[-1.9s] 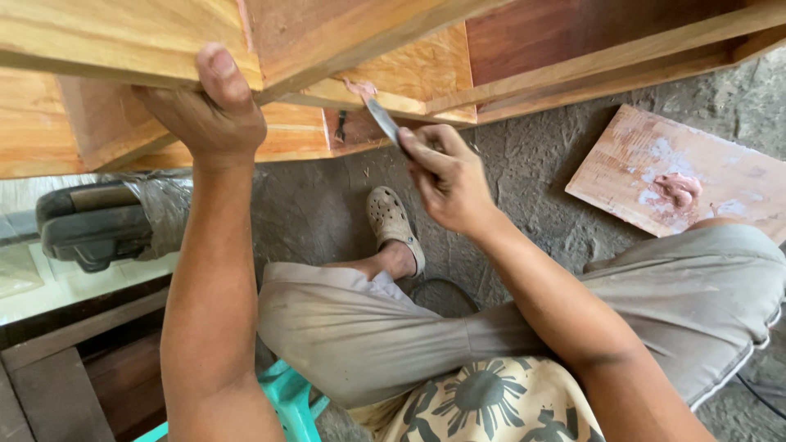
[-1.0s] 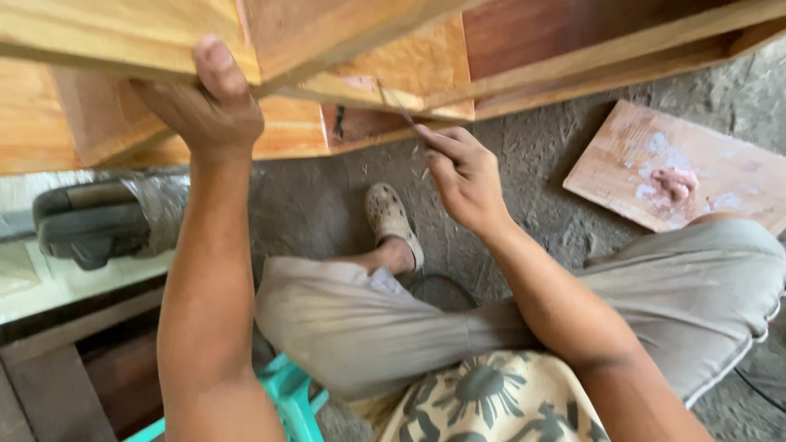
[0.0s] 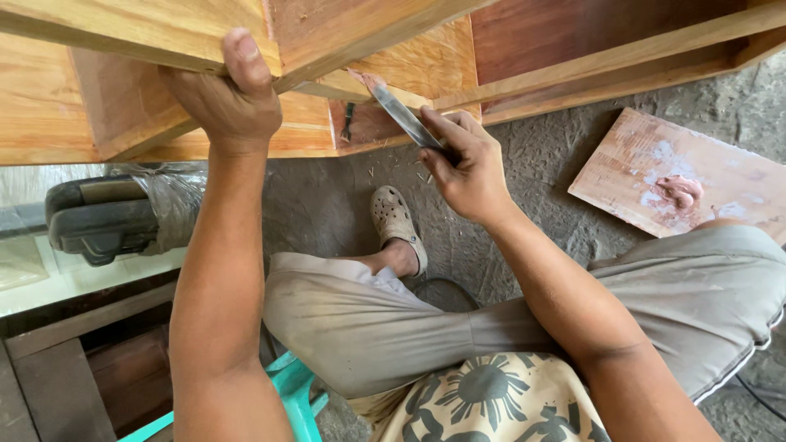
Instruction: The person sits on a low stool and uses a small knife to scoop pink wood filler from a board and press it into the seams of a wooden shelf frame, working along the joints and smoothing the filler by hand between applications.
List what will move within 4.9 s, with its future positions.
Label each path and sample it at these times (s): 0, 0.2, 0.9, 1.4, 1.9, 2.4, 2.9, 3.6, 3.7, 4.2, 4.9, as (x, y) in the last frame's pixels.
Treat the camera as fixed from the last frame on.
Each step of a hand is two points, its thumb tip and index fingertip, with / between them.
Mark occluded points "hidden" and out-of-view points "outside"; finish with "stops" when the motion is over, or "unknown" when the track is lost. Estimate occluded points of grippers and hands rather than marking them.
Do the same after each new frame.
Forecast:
small knife with dark handle: (414, 126) (407, 121) (399, 117) (401, 123) (414, 128) (433, 129) (399, 124) (413, 142) (403, 145) (383, 150) (391, 142)
left hand: (248, 39)/(226, 23) (250, 36)/(226, 21) (243, 35)/(225, 22) (236, 38)/(212, 23) (234, 35)/(213, 18) (235, 37)/(211, 22) (222, 34)/(193, 21) (210, 37)/(176, 18) (212, 39)/(190, 24) (212, 44)/(175, 26) (233, 41)/(211, 28)
right hand: (423, 154)/(417, 111) (429, 150)/(414, 110) (421, 149)/(403, 124) (421, 154)/(408, 127) (432, 154)/(420, 128) (442, 156)/(433, 125) (419, 157)/(401, 125) (427, 170)/(415, 136) (419, 174)/(409, 139) (403, 184)/(391, 144) (411, 175)/(399, 136)

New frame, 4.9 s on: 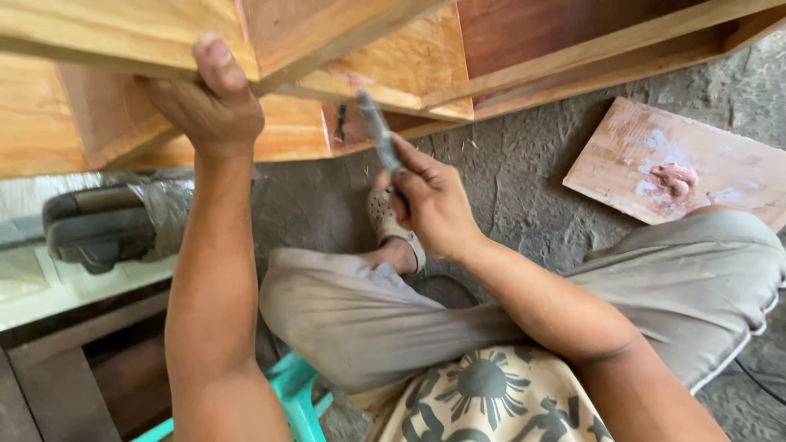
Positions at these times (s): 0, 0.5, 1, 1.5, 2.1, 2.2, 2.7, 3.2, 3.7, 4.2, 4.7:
small knife with dark handle: (382, 140) (376, 135) (380, 122) (415, 126) (393, 119) (370, 121) (401, 123) (416, 131) (418, 124) (414, 131) (407, 131)
left hand: (218, 45)/(195, 32) (220, 40)/(209, 32) (217, 33)/(210, 34) (215, 36)/(196, 27) (217, 35)/(191, 19) (214, 36)/(185, 18) (205, 40)/(171, 23) (196, 38)/(160, 23) (189, 36)/(146, 21) (185, 37)/(141, 22) (190, 32)/(151, 17)
right hand: (403, 173)/(390, 134) (412, 170)/(395, 126) (415, 167)/(400, 117) (432, 164)/(422, 119) (411, 163)/(405, 115) (401, 168)/(395, 119) (423, 162)/(414, 119) (428, 159)/(419, 129) (433, 165)/(426, 126) (425, 164)/(422, 135) (418, 160)/(412, 132)

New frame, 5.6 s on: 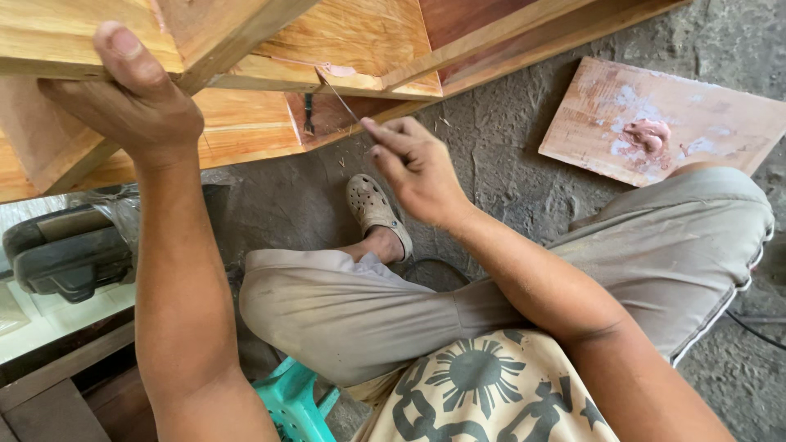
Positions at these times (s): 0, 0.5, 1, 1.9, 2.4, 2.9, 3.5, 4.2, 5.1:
small knife with dark handle: (352, 115) (362, 118) (361, 120) (374, 119) (376, 113) (343, 124) (371, 127) (362, 133) (370, 125)
left hand: (126, 44)/(98, 29) (119, 45)/(79, 32) (118, 46)/(78, 35) (118, 51)/(86, 32) (117, 49)/(89, 34) (124, 51)/(87, 29) (109, 46)/(63, 36) (112, 52)/(60, 33) (118, 54)/(63, 37)
right hand: (379, 153)/(368, 121) (386, 149)/(372, 119) (387, 155)/(370, 123) (388, 147)/(377, 117) (389, 143)/(378, 113) (359, 157)/(347, 122) (391, 152)/(377, 128) (381, 159)/(360, 134) (386, 155)/(368, 120)

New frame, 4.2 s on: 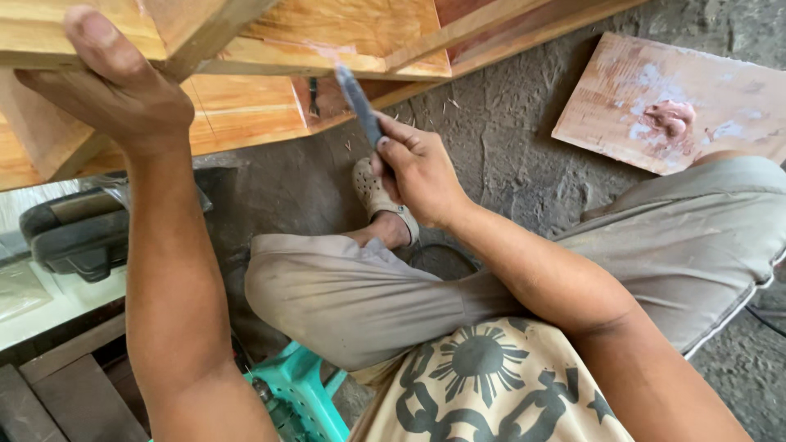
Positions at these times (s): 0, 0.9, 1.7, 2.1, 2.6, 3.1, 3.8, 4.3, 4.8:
small knife with dark handle: (366, 117) (375, 108) (378, 98) (356, 107) (365, 99) (399, 94) (390, 98) (390, 103) (396, 103)
left hand: (108, 33)/(54, 14) (113, 36)/(57, 18) (118, 34)/(50, 9) (122, 31)/(63, 13) (122, 29)/(69, 15) (114, 32)/(52, 11) (102, 32)/(99, 17) (104, 24)/(89, 14) (104, 29)/(66, 14)
right hand: (385, 144)/(365, 117) (391, 140)/(373, 103) (391, 137)/(371, 98) (385, 143)/(360, 102) (392, 135)/(378, 85) (413, 125)/(396, 82) (403, 135)/(396, 100) (402, 141)/(400, 107) (405, 133)/(402, 101)

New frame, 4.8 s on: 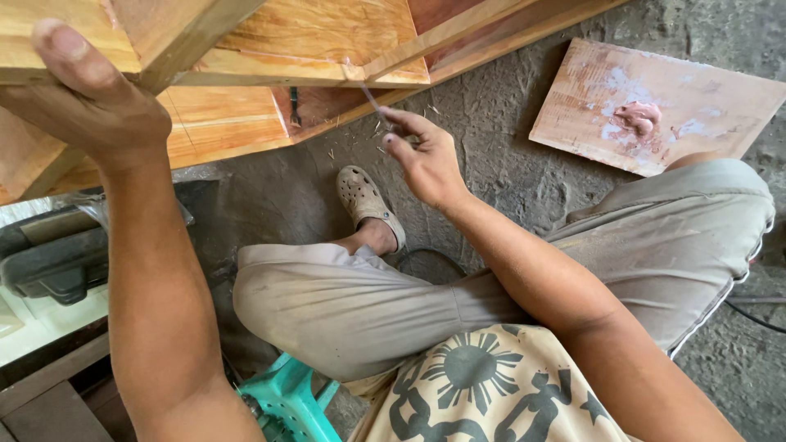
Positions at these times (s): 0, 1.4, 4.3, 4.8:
small knife with dark handle: (377, 110) (381, 103) (508, 155) (567, 170)
right hand: (387, 140)/(383, 108) (387, 132)/(377, 106) (524, 173)/(524, 157) (586, 182)/(581, 162)

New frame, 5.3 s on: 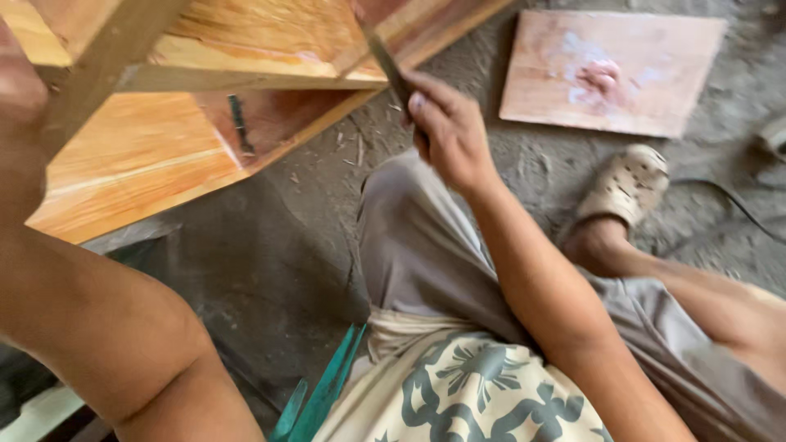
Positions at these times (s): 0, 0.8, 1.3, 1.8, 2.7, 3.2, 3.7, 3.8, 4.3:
small knife with dark handle: (394, 76) (351, 109) (522, 46) (575, 143) (579, 130) (576, 137) stops
wide-blade chisel with dark green handle: (241, 125) (241, 125) (241, 125) (241, 125) (261, 133) (367, 168) (360, 104) (351, 105) (352, 103)
left hand: outside/(24, 75) outside unknown
right hand: (416, 102)/(399, 78) (367, 144)/(343, 123) (515, 84)/(508, 67) (566, 136)/(565, 135) (545, 129)/(552, 110) (367, 172)/(354, 152) (373, 139)/(359, 97) (360, 140)/(350, 99) (365, 137)/(355, 112)

